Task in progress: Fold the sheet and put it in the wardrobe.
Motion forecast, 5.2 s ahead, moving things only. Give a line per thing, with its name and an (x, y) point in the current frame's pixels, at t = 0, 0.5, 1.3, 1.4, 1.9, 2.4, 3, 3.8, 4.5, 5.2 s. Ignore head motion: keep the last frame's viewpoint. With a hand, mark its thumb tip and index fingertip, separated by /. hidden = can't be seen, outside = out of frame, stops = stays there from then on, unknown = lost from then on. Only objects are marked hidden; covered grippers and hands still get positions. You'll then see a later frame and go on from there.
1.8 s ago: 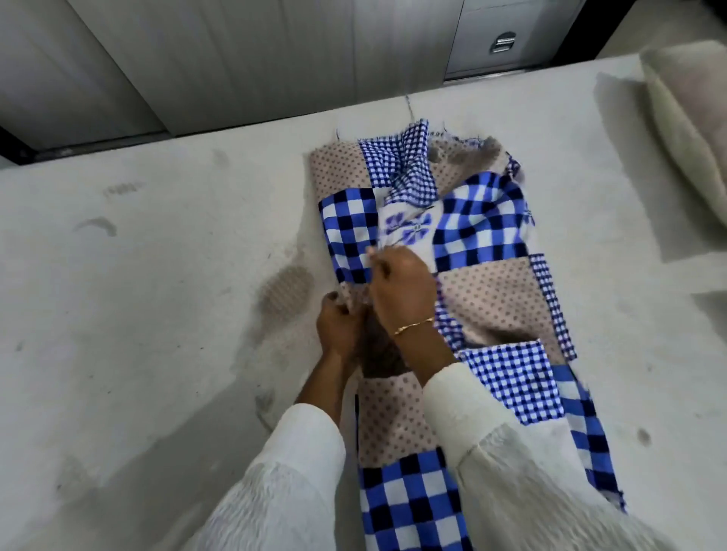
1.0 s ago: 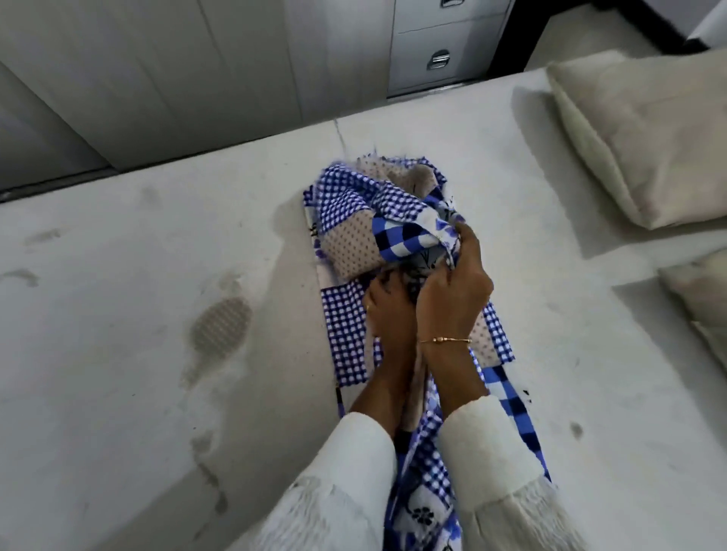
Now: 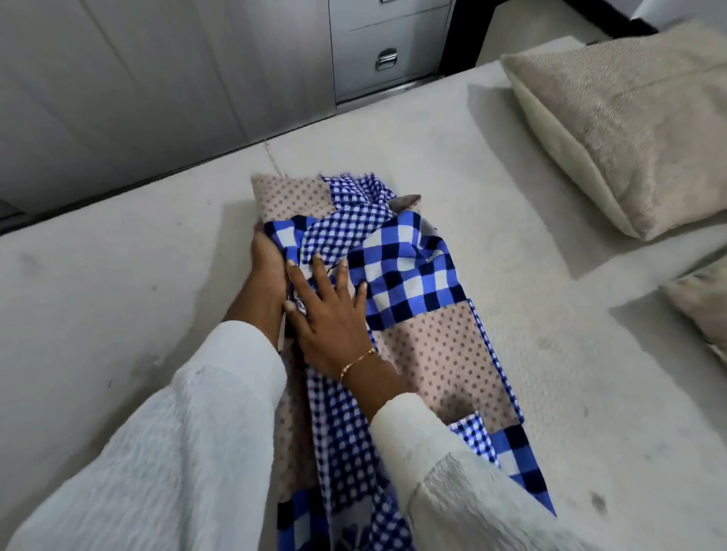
blue checkered patchwork sheet: (392, 347) (357, 347) (346, 332) (346, 334) (356, 344) (387, 434) (407, 494) (410, 423) (390, 403) (314, 260)
left hand: (258, 216)/(303, 215) (305, 219)/(294, 196) (224, 203)/(235, 190) (236, 210)/(245, 193) (340, 251)/(326, 217) (351, 479)/(342, 465) outside (245, 258)/(255, 287) (300, 371)/(284, 383) unknown
right hand: (284, 291)/(290, 255) (388, 255)/(370, 212) (366, 170)/(358, 173) (350, 168)/(344, 161) (347, 226)/(356, 196) (455, 398)/(453, 386) (469, 497)/(476, 477) (485, 237)/(489, 224) (447, 332)/(456, 341) outside

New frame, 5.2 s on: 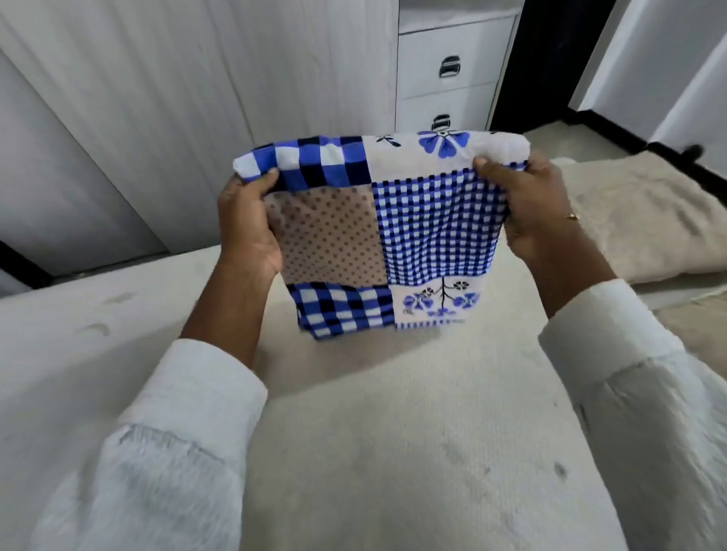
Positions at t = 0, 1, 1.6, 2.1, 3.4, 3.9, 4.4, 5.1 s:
blue checkered patchwork sheet: (381, 227) (391, 394) (392, 390) (403, 347) (390, 341) (434, 423) outside outside
left hand: (276, 168)/(278, 152) (304, 434)/(326, 387) (343, 413)/(350, 376) (336, 356)/(337, 358) (353, 321)/(313, 330) (341, 380)/(346, 389) outside outside
right hand: (473, 164)/(475, 150) (490, 426)/(478, 388) (471, 404)/(451, 373) (466, 346)/(476, 364) (422, 314)/(437, 290) (499, 387)/(499, 392) outside unknown

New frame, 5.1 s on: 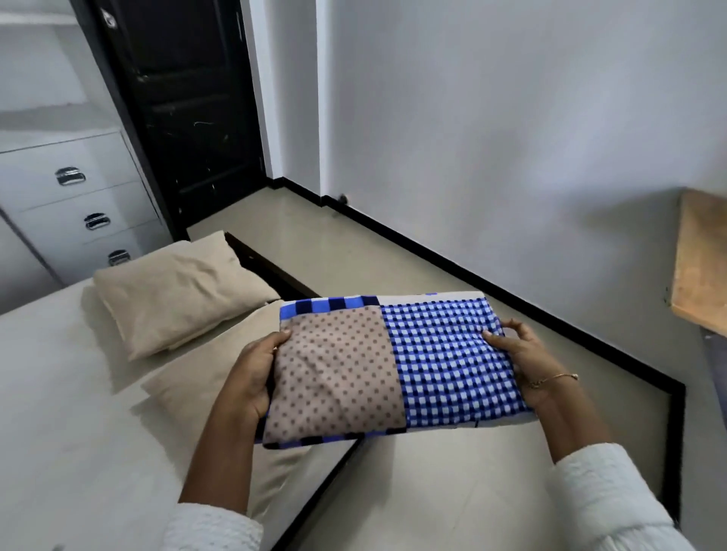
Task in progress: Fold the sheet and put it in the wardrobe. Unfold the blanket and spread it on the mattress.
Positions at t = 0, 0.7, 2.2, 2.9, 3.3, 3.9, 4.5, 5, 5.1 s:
blue checkered patchwork sheet: (394, 366) (391, 178) (54, 6) outside outside outside hidden hidden hidden
left hand: (292, 331)/(305, 338) (338, 170)/(341, 174) outside outside outside (22, 65)/(18, 72) (282, 161)/(278, 169) (413, 187)/(419, 196) (435, 199)/(439, 209)
right hand: (480, 337)/(494, 328) (427, 153)/(432, 151) outside outside outside (21, 55)/(17, 57) (264, 149)/(265, 157) (406, 190)/(409, 198) (423, 206)/(428, 213)

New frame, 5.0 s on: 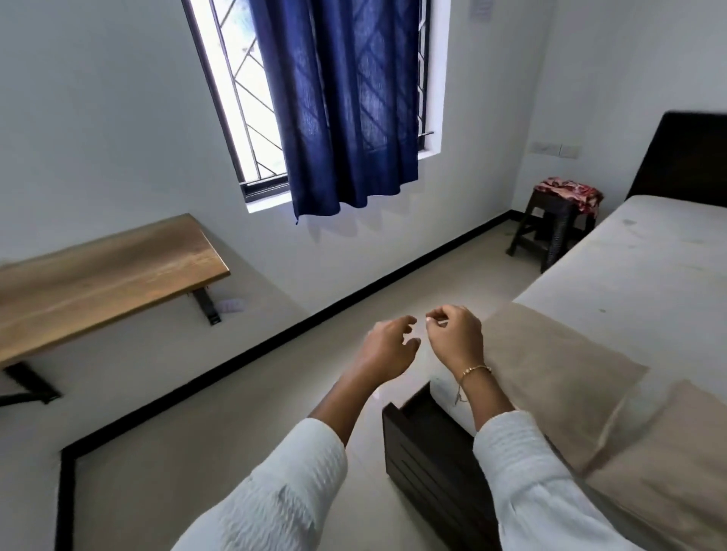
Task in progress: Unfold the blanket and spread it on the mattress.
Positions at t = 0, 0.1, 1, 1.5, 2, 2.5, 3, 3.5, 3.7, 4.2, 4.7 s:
pink and red floral blanket: (570, 192) (570, 192) (570, 192) (570, 192) (570, 192) (570, 192) (569, 192) (574, 192) (589, 176) (665, 125) outside
left hand: (419, 335)/(415, 315) (399, 296)/(401, 282) (417, 181)/(425, 176) (488, 160)/(494, 161) (521, 147)/(525, 150) (552, 157)/(556, 159) (562, 181)/(563, 187) (565, 181)/(566, 179) (577, 164)/(578, 163) (635, 117)/(640, 117) outside
right hand: (434, 318)/(428, 317) (417, 289)/(412, 288) (436, 191)/(432, 189) (496, 160)/(494, 162) (525, 145)/(524, 147) (555, 156)/(554, 157) (576, 180)/(560, 188) (577, 185)/(577, 185) (588, 169)/(591, 170) (646, 118)/(655, 119) outside

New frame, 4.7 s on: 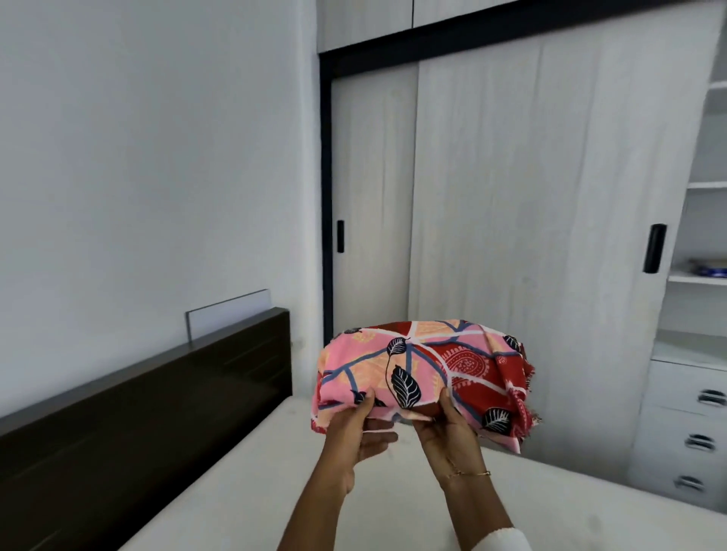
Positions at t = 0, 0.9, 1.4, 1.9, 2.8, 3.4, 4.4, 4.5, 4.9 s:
pink and red floral blanket: (423, 375) (460, 358) (474, 332) (476, 361) (483, 377) (511, 375) (471, 322) (477, 321) (479, 323)
left hand: (372, 393)/(384, 407) (432, 319)/(436, 334) (438, 316)/(437, 333) (477, 310)/(475, 316) (415, 288)/(409, 291) (482, 311)/(475, 314) (469, 244)/(469, 227) (484, 267)/(478, 268) (477, 192)/(494, 180)
right hand: (437, 385)/(426, 373) (479, 336)/(466, 339) (475, 325)/(477, 323) (500, 281)/(488, 302) (522, 272)/(523, 281) (582, 224)/(567, 235) (497, 178)/(482, 173) (506, 174)/(492, 164) (489, 300)/(500, 294)

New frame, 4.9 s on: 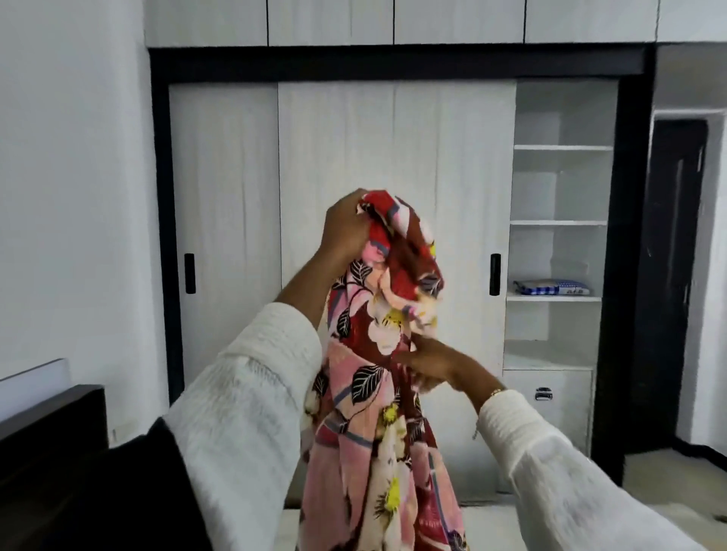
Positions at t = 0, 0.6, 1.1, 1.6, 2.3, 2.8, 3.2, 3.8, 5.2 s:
pink and red floral blanket: (381, 386) (406, 367) (418, 349) (420, 396) (425, 399) outside outside outside outside
left hand: (366, 217)/(385, 203) (319, 300)/(291, 285) (311, 219)/(298, 215) (302, 247)/(298, 241) (339, 263)/(344, 254) (376, 396)/(380, 393) (300, 395)/(295, 393) (314, 415)/(306, 415) (305, 437)/(313, 430)
right hand: (389, 354)/(398, 343) (444, 244)/(449, 232) (518, 206)/(518, 200) (503, 296)/(508, 277) (463, 279)/(506, 252) (409, 507)/(429, 471) (424, 467)/(419, 460) (366, 461)/(371, 432) (425, 372)/(412, 374)

